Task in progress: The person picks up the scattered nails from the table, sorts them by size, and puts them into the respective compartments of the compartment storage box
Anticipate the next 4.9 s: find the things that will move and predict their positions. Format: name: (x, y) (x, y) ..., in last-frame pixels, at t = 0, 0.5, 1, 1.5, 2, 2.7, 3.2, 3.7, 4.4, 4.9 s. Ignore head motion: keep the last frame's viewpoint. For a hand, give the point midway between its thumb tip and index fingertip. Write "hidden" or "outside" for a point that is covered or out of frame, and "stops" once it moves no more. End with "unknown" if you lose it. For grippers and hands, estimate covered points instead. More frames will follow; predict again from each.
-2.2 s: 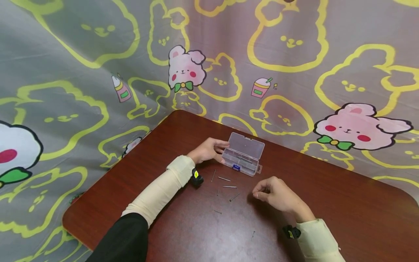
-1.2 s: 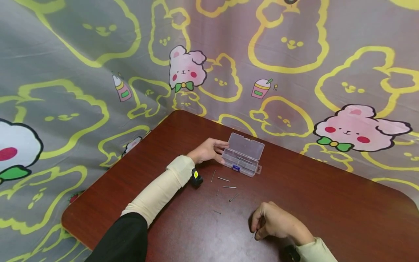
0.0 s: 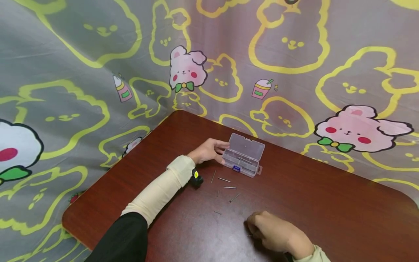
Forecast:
short thin nail: (250, 226) (247, 218) (245, 200) (240, 186) (238, 172) hidden hidden hidden hidden hidden
right hand: (258, 234) (250, 218) (249, 200) (245, 185) (242, 172) (239, 162) (238, 161) (237, 159) (240, 166) (240, 177)

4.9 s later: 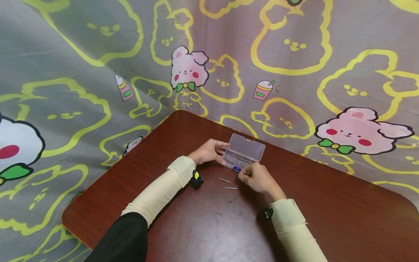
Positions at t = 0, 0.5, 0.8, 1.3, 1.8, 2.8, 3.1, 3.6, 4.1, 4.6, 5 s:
long dark-headed nail: (234, 199) (234, 199) (234, 199) (234, 199) (234, 199) (235, 193) (237, 184) (241, 175) (244, 168) (247, 162) (248, 159)
right hand: (241, 178) (240, 191) (240, 197) (240, 198) (239, 198) (245, 190) (245, 184) (249, 175) (252, 168) (253, 165) (255, 162)

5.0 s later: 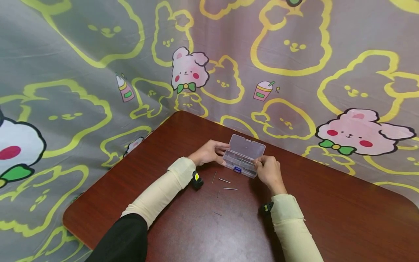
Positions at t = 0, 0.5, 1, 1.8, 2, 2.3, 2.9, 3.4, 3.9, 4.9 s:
long shiny silver nail: (230, 188) (230, 188) (230, 188) (230, 188) (230, 188) (230, 188) (229, 189) (231, 187) (234, 179) (244, 167)
right hand: (255, 163) (251, 165) (253, 167) (243, 180) (240, 182) (235, 187) (234, 192) (235, 188) (240, 180) (251, 168)

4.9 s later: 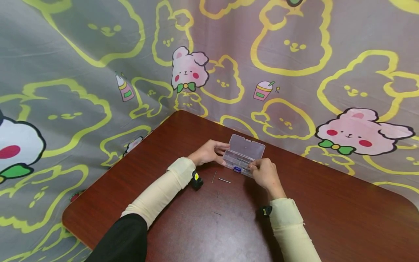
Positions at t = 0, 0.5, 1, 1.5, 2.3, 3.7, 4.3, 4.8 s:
right hand: (251, 168) (252, 168) (253, 169) (251, 168) (250, 168) (230, 180) (226, 183) (225, 185)

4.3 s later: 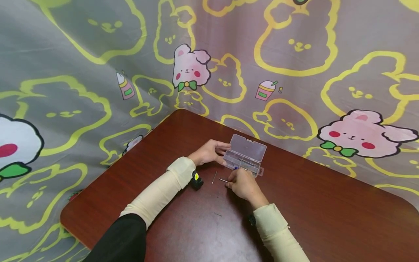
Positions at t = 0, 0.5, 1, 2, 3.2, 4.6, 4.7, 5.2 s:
long shiny silver nail: (225, 180) (224, 182) (223, 180) (231, 174) (245, 164) hidden hidden hidden
right hand: (227, 184) (226, 185) (230, 188) (237, 175) (251, 168) (252, 168) (251, 168) (242, 172)

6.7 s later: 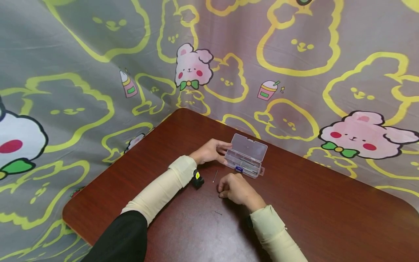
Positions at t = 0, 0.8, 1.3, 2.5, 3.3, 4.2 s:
small thin dark nail: (219, 194) (220, 187) (226, 176) hidden hidden hidden
right hand: (219, 195) (222, 190) (229, 175) (236, 160) (235, 158) (231, 181)

